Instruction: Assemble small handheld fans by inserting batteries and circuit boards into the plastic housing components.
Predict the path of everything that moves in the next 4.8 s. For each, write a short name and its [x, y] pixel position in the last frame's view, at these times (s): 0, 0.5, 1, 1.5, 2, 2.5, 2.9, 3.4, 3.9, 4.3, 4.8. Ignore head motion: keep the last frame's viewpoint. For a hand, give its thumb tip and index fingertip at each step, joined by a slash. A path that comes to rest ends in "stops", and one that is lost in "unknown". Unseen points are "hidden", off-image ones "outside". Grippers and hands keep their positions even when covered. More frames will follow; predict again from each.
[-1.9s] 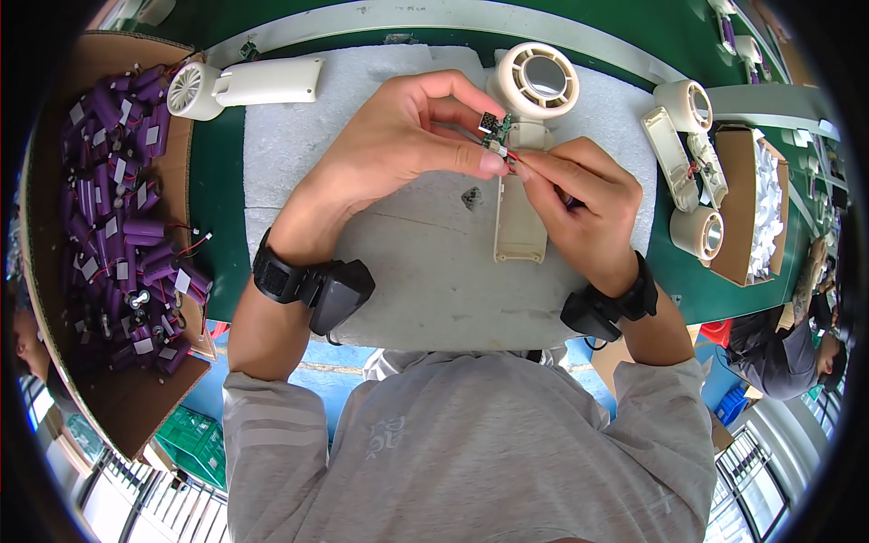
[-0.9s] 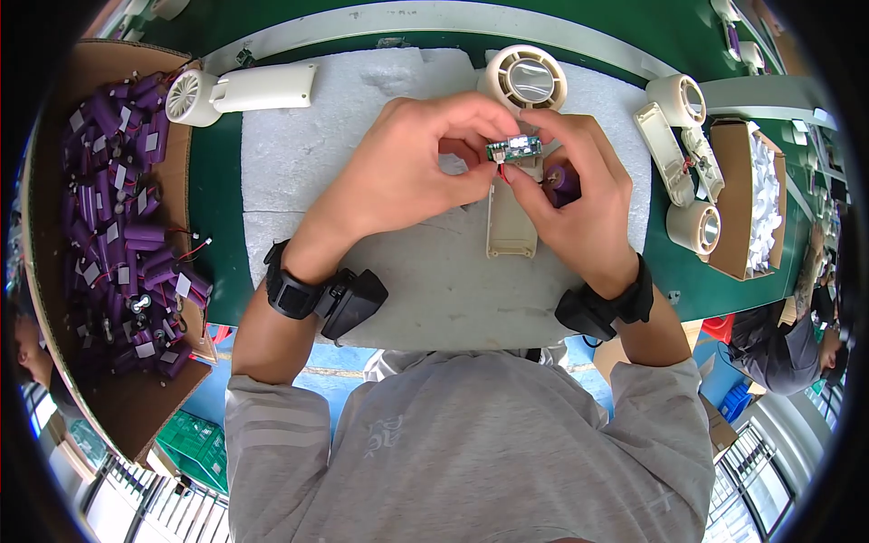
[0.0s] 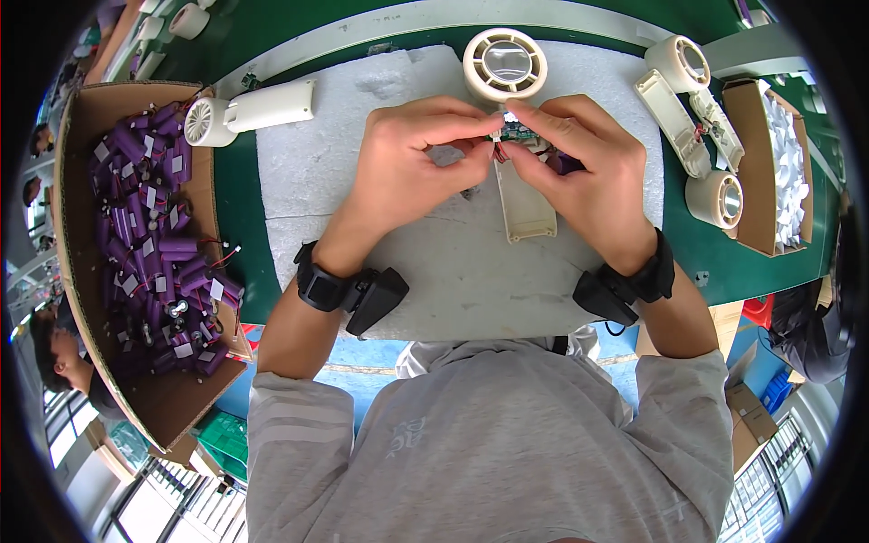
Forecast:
white fan with open handle housing: [517, 138] [517, 138] [516, 138] [517, 138] [517, 137] [519, 139] [498, 131] [493, 120] stops
small green circuit board: [517, 132] [519, 134] [516, 124] [518, 141] [512, 140] [520, 144] [498, 132] stops
purple battery pack: [563, 162] [567, 158] [574, 149] [578, 156] [570, 164] [575, 156] [574, 174] [551, 149] stops
left hand: [484, 151]/[502, 121] [486, 150]/[503, 126] [504, 157]/[507, 110] [505, 165]/[514, 119] [502, 162]/[500, 126] [497, 149]/[522, 134] [479, 150]/[507, 119] [473, 149]/[499, 116] unknown
right hand: [515, 148]/[512, 103] [514, 151]/[509, 104] [522, 135]/[526, 105] [530, 150]/[528, 123] [522, 146]/[522, 122] [531, 159]/[537, 116] [557, 197]/[541, 124] [581, 147]/[589, 126] [579, 175]/[578, 160] [579, 175]/[581, 165] [581, 171]/[584, 167]

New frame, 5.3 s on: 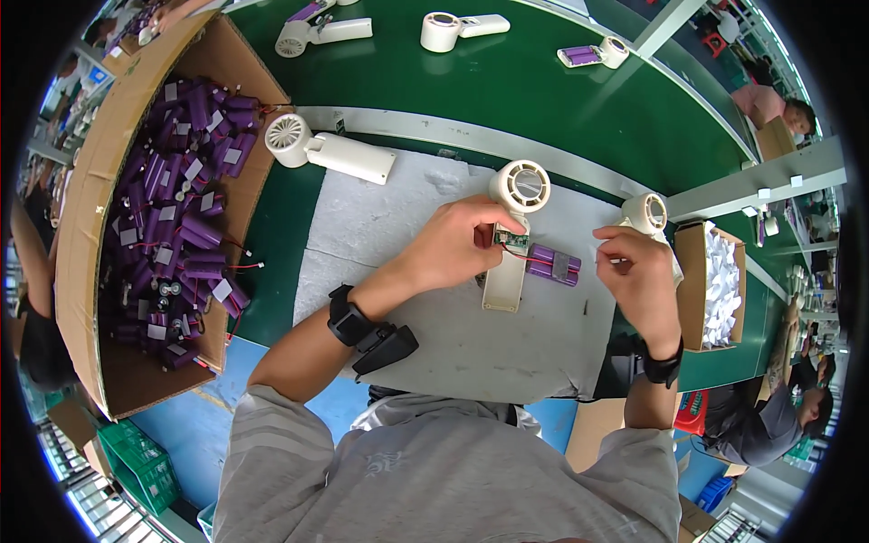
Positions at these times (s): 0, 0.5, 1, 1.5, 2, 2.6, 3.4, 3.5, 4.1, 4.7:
white fan with open handle housing: [511, 236] [509, 235] [519, 221] [525, 226] [522, 222] [520, 220] [511, 220] [511, 221] [515, 222] [506, 226]
purple battery pack: [554, 265] [552, 260] [548, 295] [545, 289] [511, 281] [509, 276] [506, 270] [506, 270] [507, 264] [498, 274]
left hand: [493, 251]/[517, 232] [497, 249]/[520, 229] [499, 252]/[520, 227] [500, 251]/[518, 229] [498, 249]/[518, 226] [492, 246]/[521, 227] [501, 244]/[519, 224] [500, 244]/[519, 224] [496, 271]/[517, 226] [496, 272]/[518, 230]
right hand: [598, 256]/[601, 259] [549, 250]/[548, 215] [554, 328]/[523, 251] [553, 334]/[533, 247] [514, 317]/[512, 259] [514, 315]/[509, 273] [508, 306]/[526, 285] [507, 305]/[528, 286] [500, 300]/[513, 249] [501, 306]/[508, 252]

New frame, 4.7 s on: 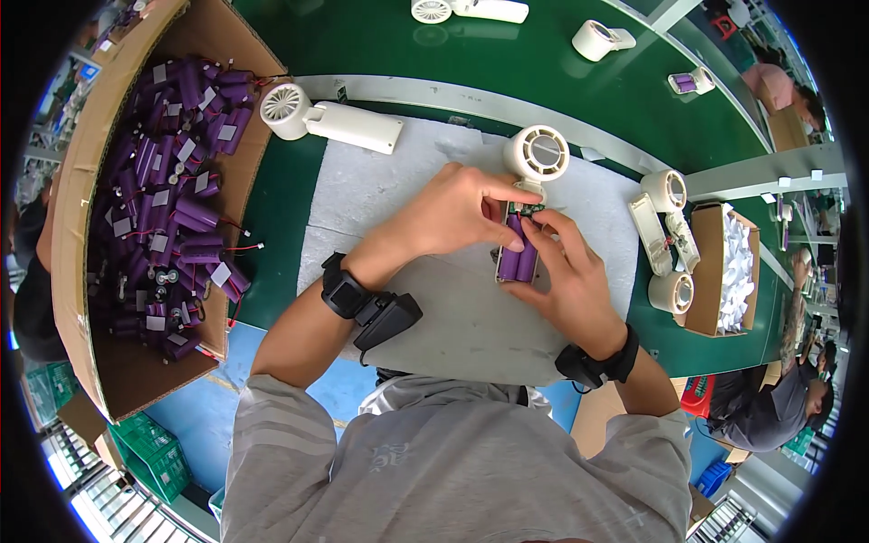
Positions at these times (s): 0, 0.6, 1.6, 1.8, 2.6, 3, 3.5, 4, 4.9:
white fan with open handle housing: [528, 198] [646, 80] stops
purple battery pack: [517, 250] [629, 82] stops
white fan with open handle housing: [467, 8] [467, 8] [548, 196] [563, 162] [519, 255] [539, 216] stops
small green circuit board: hidden outside [540, 184] [538, 188] [528, 203] [513, 212] [504, 229] [511, 237] [512, 238]
purple battery pack: hidden hidden hidden hidden [297, 169] [607, 269] [587, 252] [560, 264] [557, 262]
left hand: [512, 247]/[535, 202] [524, 195]/[529, 157] [533, 217]/[538, 195] [514, 230]/[520, 206] [525, 229]/[527, 206] [526, 240]/[530, 219] [501, 242]/[522, 229] [500, 244]/[524, 229] [500, 250]/[526, 239]
right hand: [515, 282]/[524, 226] [554, 75]/[566, 32] [495, 294]/[489, 260] [313, 279]/[304, 242] [267, 100]/[267, 90] [599, 195]/[593, 189] [557, 247]/[560, 231] [532, 254]/[534, 244] [532, 254]/[533, 246]

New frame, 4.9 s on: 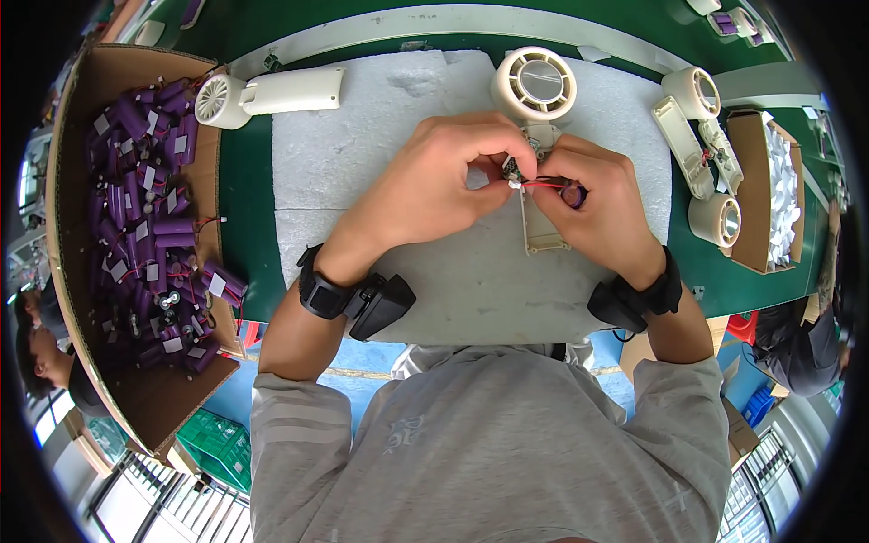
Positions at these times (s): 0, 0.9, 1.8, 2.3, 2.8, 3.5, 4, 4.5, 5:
small green circuit board: [513, 171] [504, 154] [514, 141] [534, 146] [541, 147] [547, 152] [541, 159] [536, 153] [534, 159]
purple battery pack: [573, 194] [586, 189] [579, 186] [586, 171] [586, 177] [597, 178] [598, 187] [589, 191] [590, 172]
left hand: [499, 188]/[527, 172] [515, 176]/[517, 158] [500, 174]/[518, 136] [506, 168]/[531, 130] [507, 162]/[528, 138] [515, 165]/[531, 144] [516, 171]/[539, 134] [513, 161]/[536, 134] [506, 163]/[549, 148]
right hand: [540, 187]/[540, 177] [536, 179]/[535, 171] [533, 176]/[536, 169] [531, 164]/[549, 130] [533, 166]/[537, 122] [549, 168]/[544, 132] [558, 171]/[552, 143] [553, 167]/[547, 135] [549, 166]/[556, 134]

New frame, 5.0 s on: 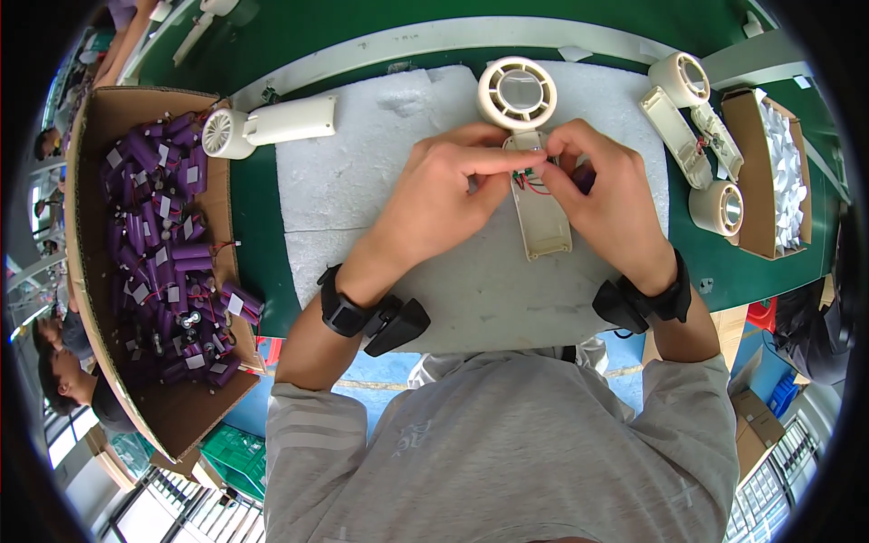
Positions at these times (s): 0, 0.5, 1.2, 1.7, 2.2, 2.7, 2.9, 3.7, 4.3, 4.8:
white fan with open handle housing: [531, 156] [514, 147] [508, 147] [508, 147] [512, 148] [508, 149] [505, 152] [505, 147] [503, 147] [509, 150]
small green circuit board: [528, 168] [513, 155] [512, 156] [509, 150] [518, 146] [516, 145] [516, 148] [515, 152] [524, 155] [522, 152]
purple battery pack: [584, 176] [589, 181] [564, 172] [561, 172] [567, 171] [567, 167] [572, 163] stops
white handheld fan housing: hidden outside outside outside outside outside outside outside outside [612, 35]
left hand: [502, 175]/[541, 157] [489, 173]/[524, 143] [493, 173]/[518, 145] [490, 167]/[515, 136] [497, 165]/[527, 137] [504, 166]/[527, 134] [504, 169]/[528, 136] [496, 168]/[524, 140] [509, 171]/[535, 143] [504, 165]/[531, 139]
right hand: [545, 174]/[548, 142] [579, 208]/[563, 151] [585, 191]/[589, 178] [589, 183]/[590, 175] [598, 181]/[597, 174] [601, 176]/[602, 169] [609, 169]/[607, 160] outside outside [676, 82]/[658, 27]

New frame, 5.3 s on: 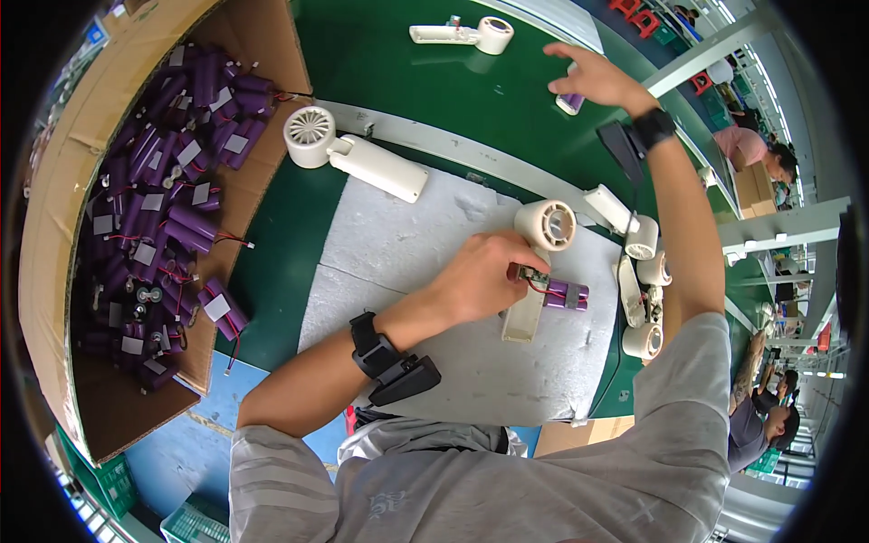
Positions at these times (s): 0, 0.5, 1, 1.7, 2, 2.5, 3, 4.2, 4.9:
purple battery pack: [566, 296] [566, 296] [566, 296] [561, 343] [573, 336] [544, 333] [525, 323] [526, 318] [526, 310]
open white fan housing with wired board: [464, 35] [487, 51] [544, 186] stops
left hand: [518, 284]/[542, 270] [524, 286]/[548, 276] [525, 284]/[550, 272] [519, 285]/[543, 267] [524, 291]/[541, 271] [520, 289]/[543, 275] [522, 284]/[544, 272] [524, 294]/[542, 272] [521, 305]/[540, 272]
right hand: [554, 87]/[545, 51] [520, 74]/[522, 59] [576, 209]/[573, 171] [556, 352]/[547, 287] [580, 382]/[553, 294] [535, 373]/[545, 296] [519, 353]/[531, 299] [517, 348]/[531, 314] [513, 340]/[537, 274]

